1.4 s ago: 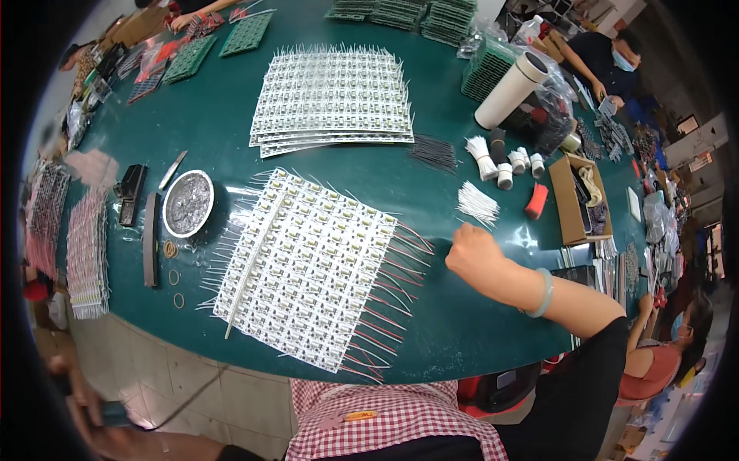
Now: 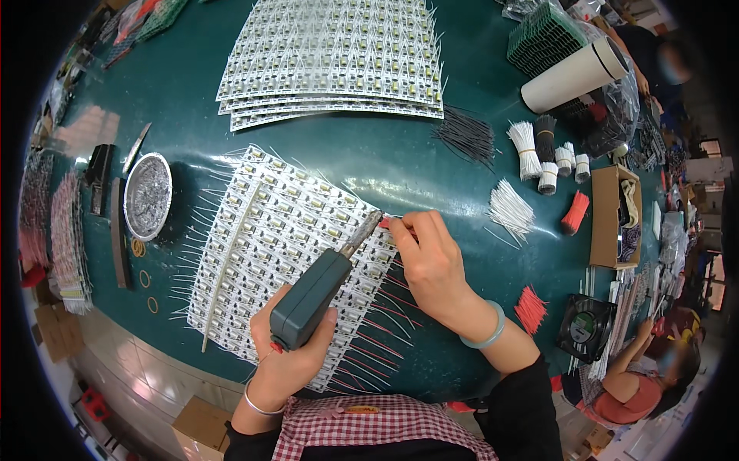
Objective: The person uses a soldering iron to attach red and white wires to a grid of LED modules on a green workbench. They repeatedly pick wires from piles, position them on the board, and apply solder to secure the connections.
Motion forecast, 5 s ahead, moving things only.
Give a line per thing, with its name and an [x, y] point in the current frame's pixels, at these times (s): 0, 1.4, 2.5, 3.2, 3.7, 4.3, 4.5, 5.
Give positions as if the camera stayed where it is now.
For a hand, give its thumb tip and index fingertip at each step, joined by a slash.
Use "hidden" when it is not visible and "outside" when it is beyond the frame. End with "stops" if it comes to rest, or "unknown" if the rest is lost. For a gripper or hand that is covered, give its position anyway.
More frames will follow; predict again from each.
dark green soldering gun: [320, 286] [329, 291] [314, 307] [313, 309] [301, 312] [309, 320] [311, 322] [300, 322]
small bunch of red and white wires: [393, 219] [389, 219] [388, 233] [388, 232] [391, 235] [382, 248] stops
left hand: [332, 312]/[323, 301] [337, 314]/[324, 311] [325, 328]/[316, 321] [324, 329]/[316, 324] [317, 334]/[308, 315] [319, 341]/[310, 332] stops
right hand: [401, 241]/[398, 225] [401, 244]/[397, 223] [397, 256]/[390, 235] [395, 256]/[390, 238] [397, 260]/[394, 241] [392, 273]/[384, 251] stops

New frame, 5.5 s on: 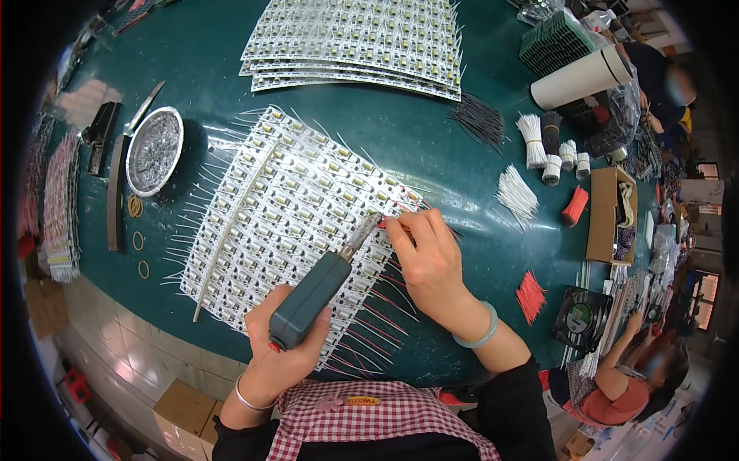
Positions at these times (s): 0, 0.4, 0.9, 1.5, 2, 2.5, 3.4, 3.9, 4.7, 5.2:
dark green soldering gun: [319, 287] [76, 356] [154, 294] [286, 305] [283, 302] [300, 306] [270, 314] [259, 304] [247, 296] [243, 304]
small bunch of red and white wires: [393, 218] [390, 218] [399, 221] [389, 233] [388, 231] [386, 232] [383, 234] [388, 235] hidden hidden
left hand: [324, 308]/[314, 307] [111, 328]/[90, 312] [194, 318]/[166, 287] [303, 332]/[289, 310] [303, 330]/[290, 312] [314, 333]/[305, 313] [295, 342]/[288, 329] [282, 335]/[265, 305] [270, 329]/[251, 301] [271, 334]/[249, 304]
right hand: [399, 244]/[394, 221] [396, 242]/[393, 220] [408, 249]/[405, 224] [395, 258]/[387, 233] [396, 257]/[386, 231] [394, 260]/[387, 233] [392, 260]/[385, 234] [399, 261]/[388, 239] [497, 269]/[500, 262] [491, 265]/[495, 259]

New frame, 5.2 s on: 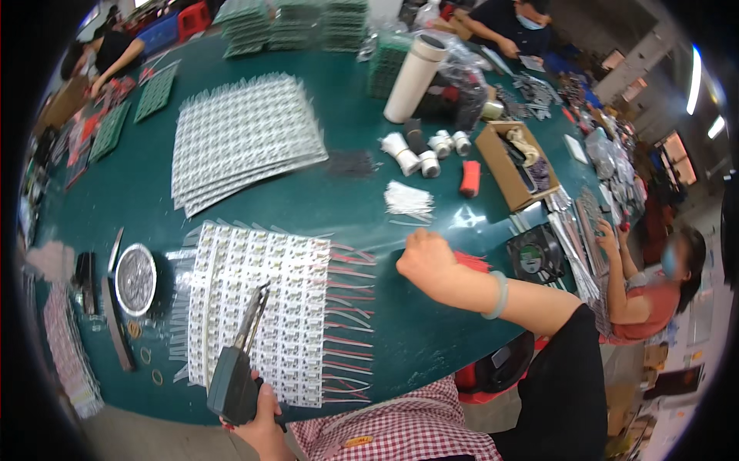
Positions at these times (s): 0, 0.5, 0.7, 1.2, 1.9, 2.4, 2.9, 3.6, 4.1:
dark green soldering gun: [236, 370] [240, 371] [253, 374] [265, 372] [273, 370] [263, 372] [266, 372] [278, 367] [273, 373]
small bunch of red and white wires: hidden [324, 279] [312, 284] [313, 286] stops
left hand: [265, 386]/[241, 369] [270, 387]/[243, 362] [281, 392]/[252, 370] [288, 393]/[262, 372] [288, 383]/[275, 371] [282, 384]/[266, 373] [284, 384]/[269, 374] [290, 381]/[282, 374] [288, 387]/[277, 378]
right hand: [419, 265]/[420, 259] [346, 290]/[329, 280] [331, 296]/[317, 287] [332, 302]/[318, 288] [327, 309]/[314, 294] stops

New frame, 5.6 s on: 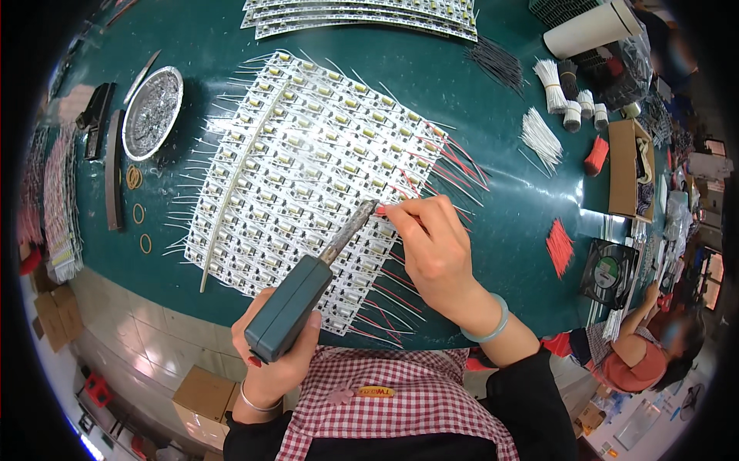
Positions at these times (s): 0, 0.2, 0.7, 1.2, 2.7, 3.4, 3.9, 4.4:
dark green soldering gun: [301, 292] [303, 294] [286, 299] [303, 294] [261, 306] [304, 306] [295, 311] [284, 316]
small bunch of red and white wires: [389, 205] [388, 206] [387, 205] [388, 204] [380, 220] [382, 221] [384, 221] [401, 235]
left hand: [312, 316]/[304, 302] [313, 318]/[306, 304] [304, 320]/[287, 301] [313, 315]/[305, 302] [289, 333]/[268, 307] [311, 325]/[303, 317] [305, 331]/[297, 319] [298, 337]/[286, 319]
right hand: [403, 231]/[396, 209] [402, 232]/[395, 210] [401, 232]/[393, 210] [401, 232]/[392, 209] [394, 248]/[384, 225] [393, 245]/[385, 224] [393, 245]/[383, 225] [420, 264]/[412, 245]

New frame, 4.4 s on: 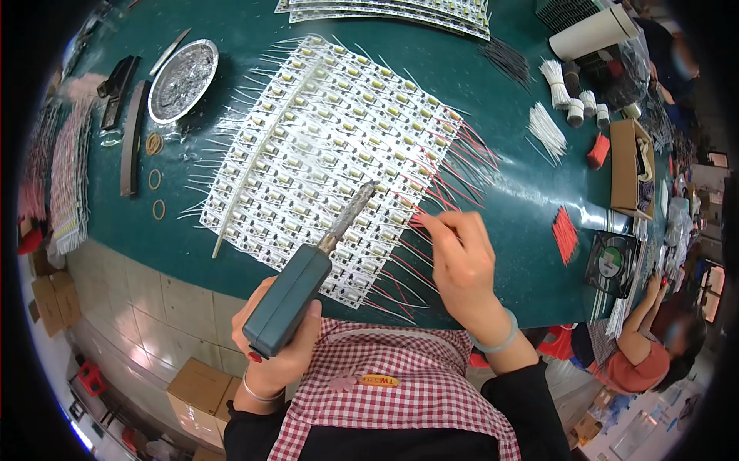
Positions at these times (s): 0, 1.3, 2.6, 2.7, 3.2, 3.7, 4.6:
dark green soldering gun: [299, 282] [279, 278] [279, 281] [280, 281] [275, 281] [290, 285] [308, 288]
left hand: [311, 306]/[301, 286] [301, 307]/[275, 284] [302, 310]/[285, 288] [303, 309]/[286, 288] [299, 307]/[282, 289] [309, 313]/[296, 296] [316, 311]/[308, 299]
right hand: [436, 238]/[429, 216] [518, 228]/[515, 211] [414, 239]/[404, 217] [406, 237]/[397, 214] [406, 239]/[400, 213] [407, 233]/[400, 213] [407, 233]/[403, 209]

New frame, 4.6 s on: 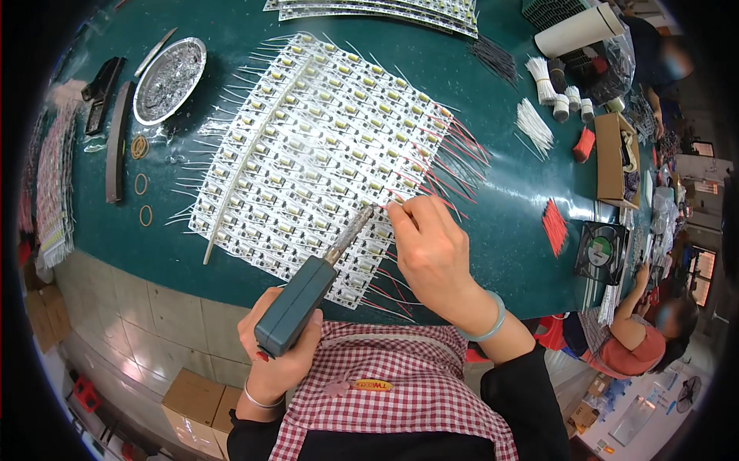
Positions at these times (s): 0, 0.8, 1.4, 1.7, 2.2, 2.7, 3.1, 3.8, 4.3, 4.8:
dark green soldering gun: [305, 290] [289, 296] [275, 299] [290, 302] [300, 304] [304, 304] [293, 310] [303, 303] [285, 306] [282, 306]
small bunch of red and white wires: [390, 205] [392, 204] [399, 227] [381, 222] [379, 220] [378, 221] [379, 221] [381, 219] [381, 219] hidden
left hand: [314, 314]/[306, 302] [306, 319]/[291, 300] [294, 318]/[275, 297] [305, 322]/[291, 303] [309, 325]/[300, 313] [310, 323]/[300, 315] [306, 329]/[297, 314] [309, 325]/[304, 314] [301, 326]/[291, 313] [300, 327]/[287, 311]
right hand: [402, 230]/[398, 207] [406, 230]/[401, 210] [420, 242]/[410, 228] [395, 240]/[382, 227] [392, 240]/[382, 226] [389, 237]/[380, 226] [390, 238]/[382, 226] [394, 241]/[380, 224] [394, 242]/[380, 224] [428, 250]/[419, 236]

